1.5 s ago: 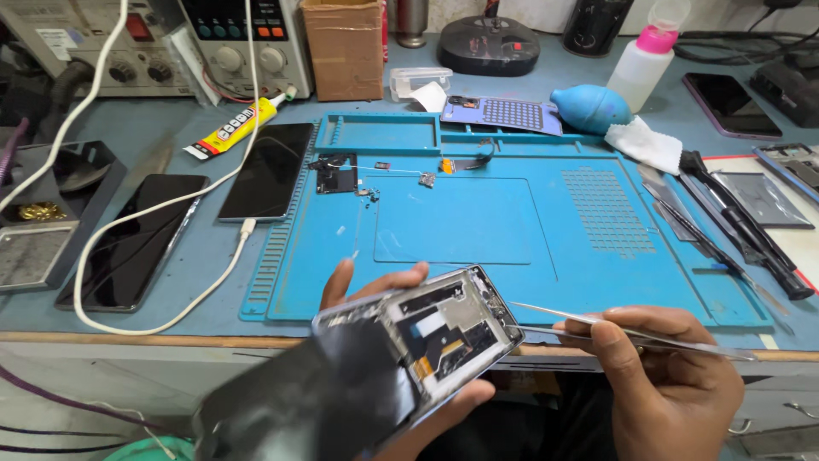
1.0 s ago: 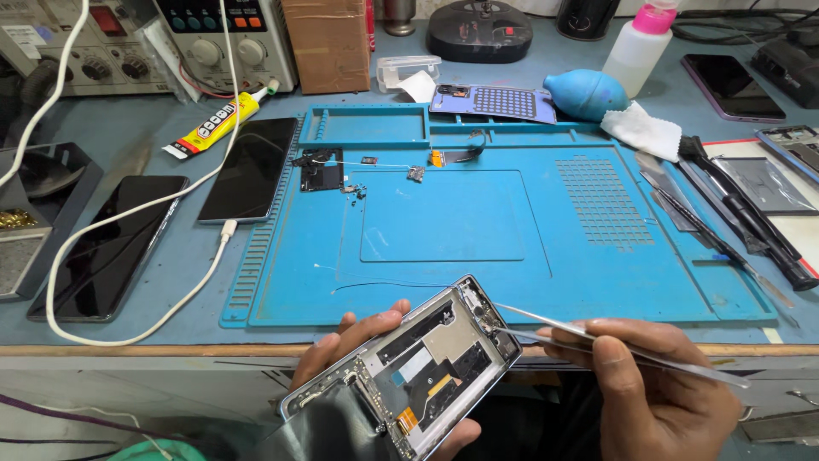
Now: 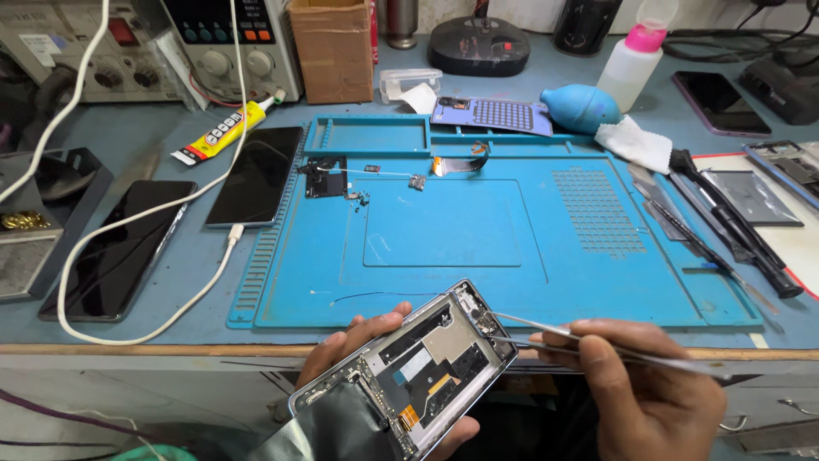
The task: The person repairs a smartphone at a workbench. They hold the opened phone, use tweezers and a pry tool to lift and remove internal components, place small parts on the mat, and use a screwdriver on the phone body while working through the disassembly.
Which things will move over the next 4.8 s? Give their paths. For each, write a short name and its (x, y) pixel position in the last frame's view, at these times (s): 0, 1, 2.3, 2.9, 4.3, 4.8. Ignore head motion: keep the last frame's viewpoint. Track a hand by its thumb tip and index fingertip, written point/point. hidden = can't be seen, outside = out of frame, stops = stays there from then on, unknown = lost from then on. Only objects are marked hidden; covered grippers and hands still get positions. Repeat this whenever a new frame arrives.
opened smartphone frame with black film flap: (402, 378) (410, 364) (405, 367) (413, 372) (443, 380) (447, 382)
silver tweezers: (612, 350) (574, 375) (580, 376) (598, 374) (590, 360) (516, 367)
left hand: (468, 416)/(442, 323) (469, 402)/(450, 328) (473, 391)/(458, 324) (483, 402)/(432, 325) (497, 422)/(429, 378) (463, 416)/(411, 400)
right hand: (592, 343)/(583, 330) (578, 370)/(566, 354) (562, 357)/(551, 340) (604, 371)/(591, 350) (548, 341)/(546, 316) (496, 385)/(498, 356)

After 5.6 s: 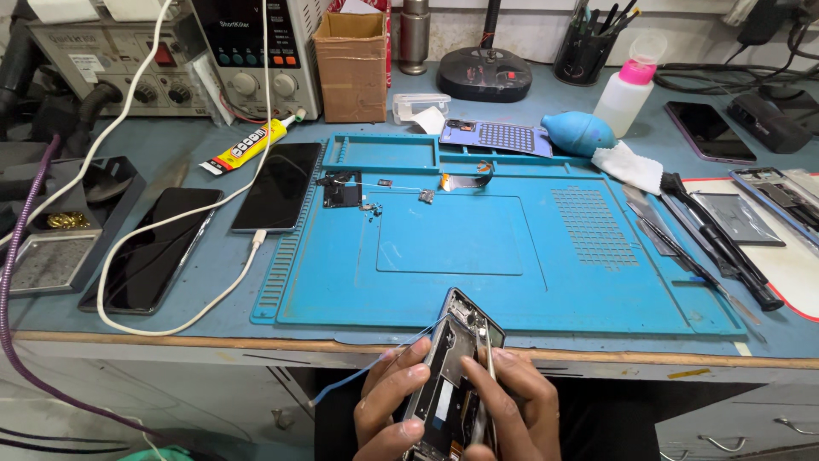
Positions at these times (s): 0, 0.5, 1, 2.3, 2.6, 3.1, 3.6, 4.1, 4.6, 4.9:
opened smartphone frame with black film flap: (448, 388) (433, 382) (403, 366) (405, 365) (405, 366) (405, 365) (406, 365) (406, 365) (405, 341) (395, 267)
silver tweezers: (491, 384) (563, 384) (604, 370) (593, 347) (575, 386) (550, 393) (580, 298) (509, 289) (503, 270) (507, 217)
small circuit board: (472, 319) (472, 319) (472, 319) (472, 319) (472, 319) (472, 319) (472, 319) (470, 307) (483, 300) (476, 256)
left hand: (439, 430)/(415, 414) (493, 409)/(404, 376) (469, 401)/(456, 335) (465, 403)/(454, 338) (472, 408)/(409, 320) (464, 404)/(434, 329) (470, 401)/(456, 336) (467, 402)/(438, 324) (479, 390)/(418, 287) (450, 309)/(349, 198)
right hand: (471, 441)/(468, 363) (573, 394)/(544, 347) (568, 353)/(576, 342) (540, 334)/(541, 318) (528, 358)/(530, 335) (521, 376)/(525, 342) (543, 313)/(538, 308) (473, 313)/(489, 304) (483, 286)/(507, 296) (474, 239)/(469, 252)

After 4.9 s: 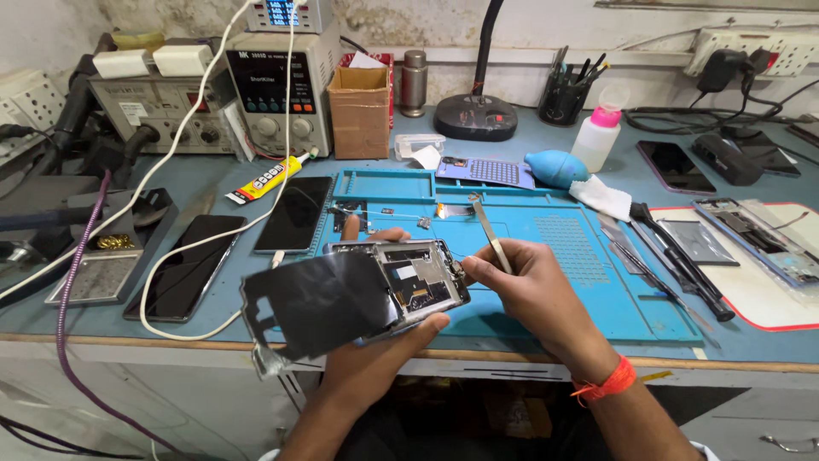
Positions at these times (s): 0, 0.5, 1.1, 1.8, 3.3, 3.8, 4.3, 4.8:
opened smartphone frame with black film flap: (393, 284) (377, 275) (286, 254) (272, 262) (428, 262) (421, 259) (413, 265) (409, 270)
silver tweezers: (494, 241) (506, 235) (512, 166) (395, 214) (583, 291) (535, 366) (526, 373) (516, 386)
small circuit board: (459, 269) (469, 260) (479, 195) hidden hidden hidden hidden hidden
left hand: (442, 323)/(352, 223) (426, 311)/(338, 212) (346, 265)/(226, 217) (335, 264)/(220, 226) (368, 236)/(447, 217) (359, 242)/(436, 217) (352, 249)/(422, 220) (349, 254)/(418, 223)
right hand: (465, 260)/(461, 273) (481, 253)/(479, 269) (487, 192)/(501, 193) (404, 229)/(408, 217) (603, 278)/(564, 280) (505, 351)/(510, 338) (495, 357)/(503, 344) (486, 364)/(497, 350)

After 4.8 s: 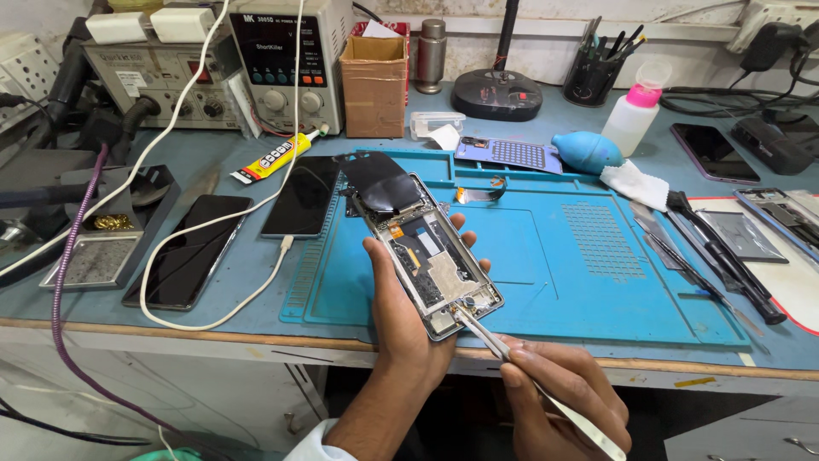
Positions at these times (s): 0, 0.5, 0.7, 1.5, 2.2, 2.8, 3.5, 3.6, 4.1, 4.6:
silver tweezers: (537, 384) (536, 384) (534, 383) (540, 381) (541, 380) (551, 366) (547, 340) (544, 339) (562, 337) (572, 386)
small square speaker module: (442, 321) (442, 321) (442, 321) (442, 321) (442, 321) (442, 321) (442, 321) (442, 321) (459, 324) (461, 324)
left hand: (362, 241)/(436, 209) (358, 248)/(424, 212) (355, 249)/(422, 212) (358, 252)/(420, 213) (360, 252)/(421, 213) (359, 251)/(420, 213) (358, 255)/(415, 214) (358, 256)/(413, 214) (363, 256)/(418, 216) (365, 260)/(424, 220)
right hand: (505, 360)/(518, 346) (501, 359)/(512, 344) (501, 358)/(512, 343) (505, 358)/(518, 344) (503, 356)/(516, 340) (525, 348)/(527, 337) (540, 333)/(528, 323) (537, 331)/(529, 322) (550, 331)/(551, 319) (529, 360)/(543, 354)

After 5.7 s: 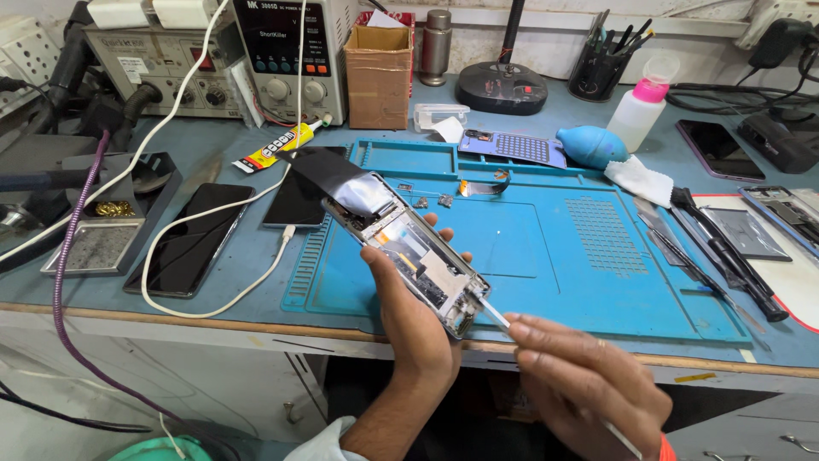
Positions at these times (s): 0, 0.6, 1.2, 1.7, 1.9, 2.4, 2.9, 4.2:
opened smartphone frame with black film flap: (406, 254) (394, 256) (402, 256) (407, 256) (413, 253) (445, 255) (442, 255) (414, 263)
silver tweezers: (557, 378) (592, 173) (480, 155) (506, 143) (567, 111) (652, 239) hidden (541, 262)
small square speaker module: (471, 302) (505, 178) (427, 183) stops
left hand: (362, 253)/(411, 214) (345, 259)/(391, 214) (353, 257)/(396, 211) (357, 254)/(401, 209) (360, 248)/(412, 201) (390, 233)/(456, 204) (391, 236)/(455, 210) (350, 244)/(414, 211)
right hand: (516, 351)/(526, 348) (565, 167)/(567, 162) (461, 157)/(461, 158) (484, 146)/(485, 143) (555, 103)/(553, 106) (642, 238)/(634, 228) (582, 266)/(564, 261) (544, 271)/(534, 248)

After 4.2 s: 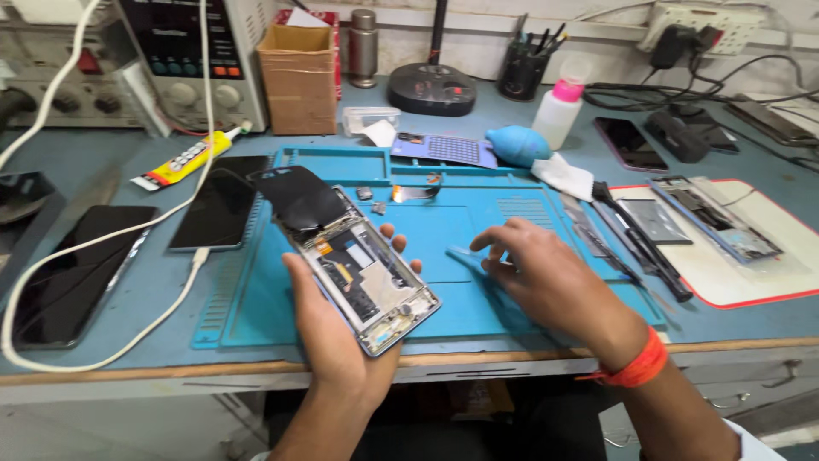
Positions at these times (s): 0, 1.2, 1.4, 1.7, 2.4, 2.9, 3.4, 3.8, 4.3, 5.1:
opened smartphone frame with black film flap: (354, 271) (359, 275) (360, 274) (360, 279) (362, 299) (362, 301) (378, 294) (373, 289) stops
silver tweezers: (476, 261) (500, 271) stops
black pry tool: (644, 239) (668, 213) (699, 182) (718, 65) (637, 53) (622, 77) (580, 107) (476, 244) (482, 238) (491, 229)
left hand: (284, 258)/(351, 217) (298, 260)/(361, 222) (300, 259)/(361, 219) (301, 261)/(361, 223) (298, 285)/(370, 256) (299, 288)/(362, 253) (307, 281)/(372, 237) (308, 280)/(364, 233) (320, 282)/(373, 238) (321, 281)/(387, 240)
right hand: (483, 267)/(472, 246) (638, 217)/(631, 198) (680, 165)/(661, 169) (692, 74)/(687, 72) (623, 24)/(631, 33) (619, 48)/(615, 58) (579, 87)/(563, 95) (494, 220)/(489, 224) (494, 221)/(497, 229) (500, 226)/(508, 223)

